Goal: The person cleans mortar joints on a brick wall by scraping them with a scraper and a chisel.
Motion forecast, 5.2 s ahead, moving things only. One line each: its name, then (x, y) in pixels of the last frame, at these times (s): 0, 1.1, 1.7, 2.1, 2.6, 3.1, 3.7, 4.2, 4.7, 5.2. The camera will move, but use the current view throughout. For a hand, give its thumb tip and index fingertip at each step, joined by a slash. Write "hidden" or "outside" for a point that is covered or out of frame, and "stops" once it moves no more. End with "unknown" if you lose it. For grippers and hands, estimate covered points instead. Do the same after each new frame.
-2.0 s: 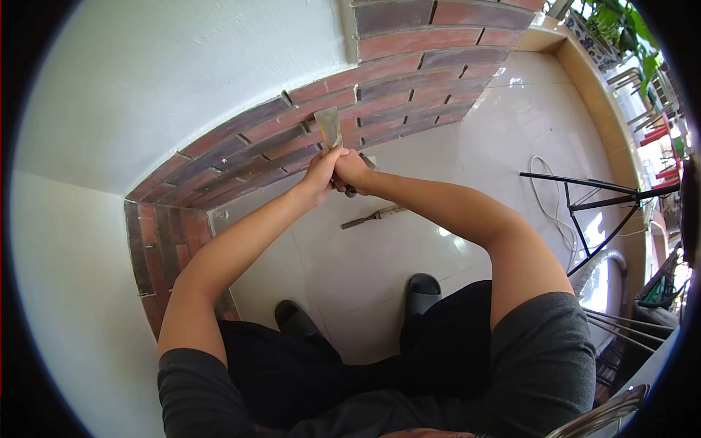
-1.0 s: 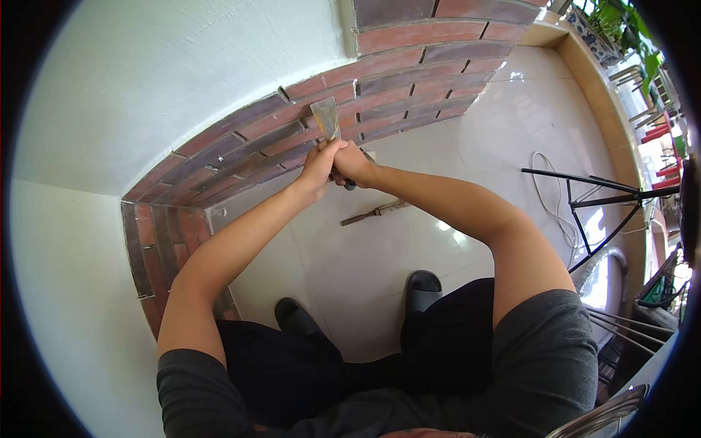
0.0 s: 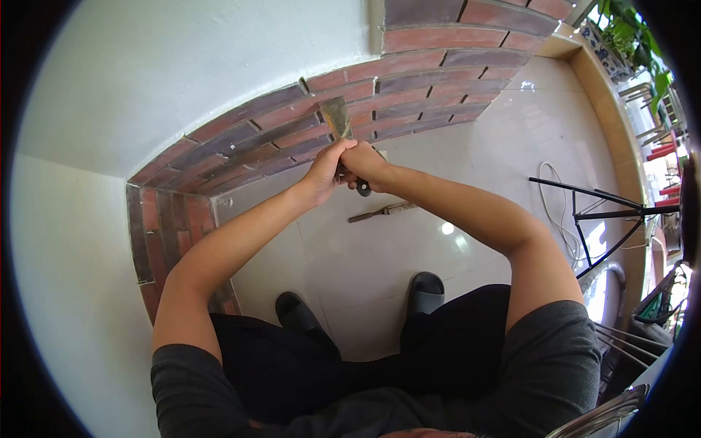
metal scraper with grey handle: (344, 136) (314, 141) (315, 141) (316, 142) (318, 145) (334, 154) (345, 116) (340, 107) stops
left hand: (353, 142)/(357, 154) (323, 148)/(325, 156) (324, 148)/(326, 158) (325, 147)/(326, 160) (326, 148)/(327, 160) (331, 152)/(340, 163) (344, 115)/(366, 129) (339, 107)/(365, 120) (337, 109)/(360, 124) (337, 109)/(358, 123)
right hand: (336, 152)/(337, 162) (305, 154)/(306, 166) (308, 156)/(310, 170) (309, 154)/(310, 168) (308, 157)/(309, 171) (327, 171)/(336, 179) (362, 125)/(375, 108) (354, 115)/(369, 105) (350, 117)/(361, 105) (350, 117)/(363, 106)

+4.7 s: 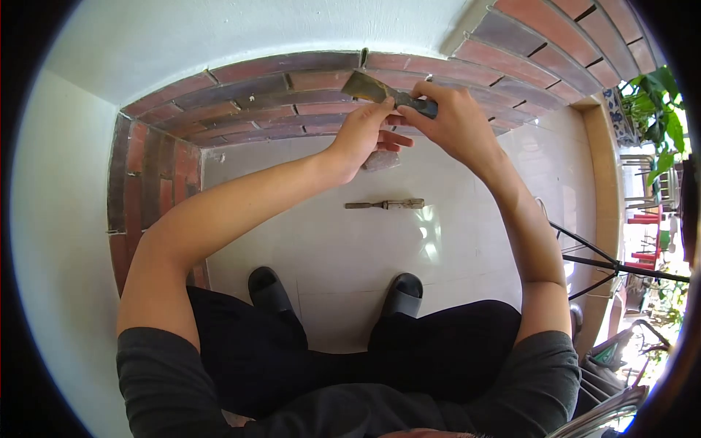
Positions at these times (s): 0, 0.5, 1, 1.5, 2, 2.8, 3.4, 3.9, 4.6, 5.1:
metal scraper with grey handle: (392, 95) (398, 93) (401, 96) (398, 100) (383, 96) (410, 75) (333, 61) (341, 44) (347, 41) (345, 46)
left hand: (398, 94)/(412, 116) (398, 94)/(410, 114) (401, 96)/(414, 118) (397, 102)/(412, 124) (385, 99)/(394, 118) (381, 100)/(372, 108) (346, 40)/(341, 60) (353, 21)/(348, 19) outside/(326, 15) outside/(324, 19)
right hand: (411, 107)/(421, 98) (413, 107)/(425, 100) (415, 109)/(426, 101) (413, 113)/(426, 109) (400, 112)/(413, 105) (403, 60)/(429, 65) (434, 24)/(437, 46) (424, 35)/(428, 52) (426, 51)/(428, 71) (419, 49)/(423, 68)

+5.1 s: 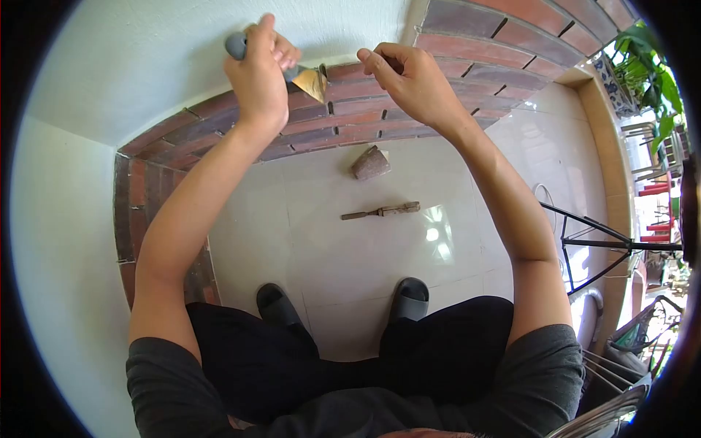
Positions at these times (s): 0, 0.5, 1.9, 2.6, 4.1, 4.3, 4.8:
metal scraper with grey handle: (287, 71) (285, 71) (396, 100) (381, 102) (352, 106) (371, 101) (358, 108)
left hand: (272, 18)/(263, 50) (269, 19)/(262, 52) (327, 232)/(327, 220) (307, 227)/(301, 211) (302, 230)/(294, 215) (304, 222)/(297, 208) (296, 225)/(289, 211)
right hand: (364, 56)/(378, 72) (363, 61)/(377, 77) (409, 109)/(421, 101) (397, 112)/(404, 101) (365, 115)/(380, 104) (377, 111)/(392, 101) (367, 121)/(385, 112)

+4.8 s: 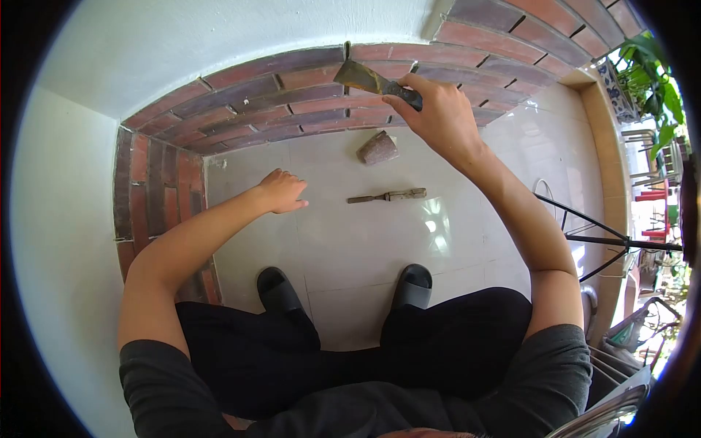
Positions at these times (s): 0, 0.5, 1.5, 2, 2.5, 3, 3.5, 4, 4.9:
metal scraper with grey handle: (382, 85) (393, 112) (433, 99) (419, 105) (427, 107) (427, 107) (420, 105) (426, 104) (427, 104)
left hand: (304, 205)/(296, 191) (301, 209)/(294, 194) (282, 201)/(275, 189) (286, 203)/(281, 192) (285, 196)/(279, 186) stops
right hand: (391, 98)/(407, 91) (406, 122)/(417, 111) (443, 109)/(453, 106) (430, 116)/(440, 119) stops

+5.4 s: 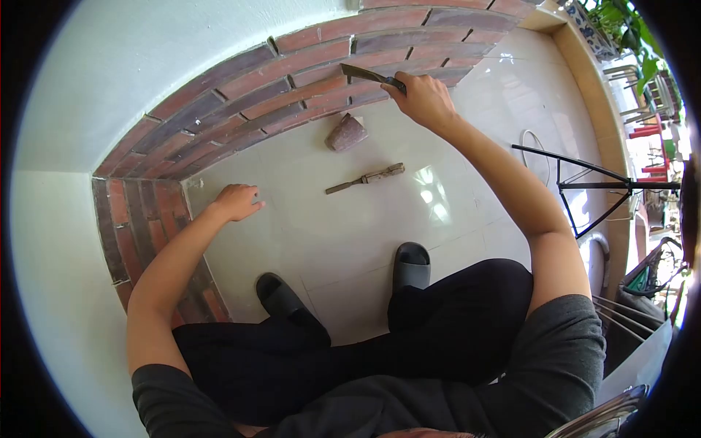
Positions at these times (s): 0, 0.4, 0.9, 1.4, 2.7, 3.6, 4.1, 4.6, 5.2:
metal scraper with grey handle: (376, 78) (368, 83) (375, 65) (366, 66) (365, 66) (362, 70) (358, 70) (361, 71) (366, 69)
right hand: (386, 87)/(399, 88) (379, 91)/(398, 92) (393, 71)/(399, 62) (382, 70)/(386, 57) (380, 73)/(385, 59) (377, 77)/(383, 62) (374, 78)/(386, 70) (376, 78)/(386, 70) (376, 73)/(388, 81)

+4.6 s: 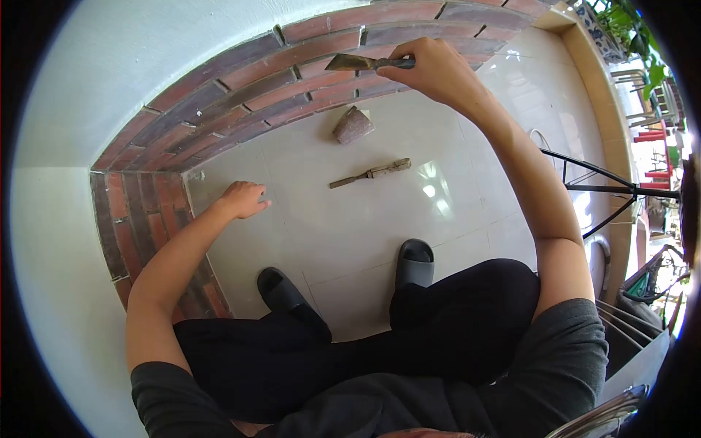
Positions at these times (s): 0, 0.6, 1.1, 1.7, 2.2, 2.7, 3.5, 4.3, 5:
metal scraper with grey handle: (371, 64) (377, 62) (368, 69) (370, 83) (379, 130) (422, 139) (415, 138) stops
right hand: (387, 71)/(398, 64) (388, 66)/(399, 74) (382, 80)/(397, 77) (380, 90)/(395, 85) (390, 132)/(400, 124) (435, 146)/(437, 137) (427, 146)/(433, 136) stops

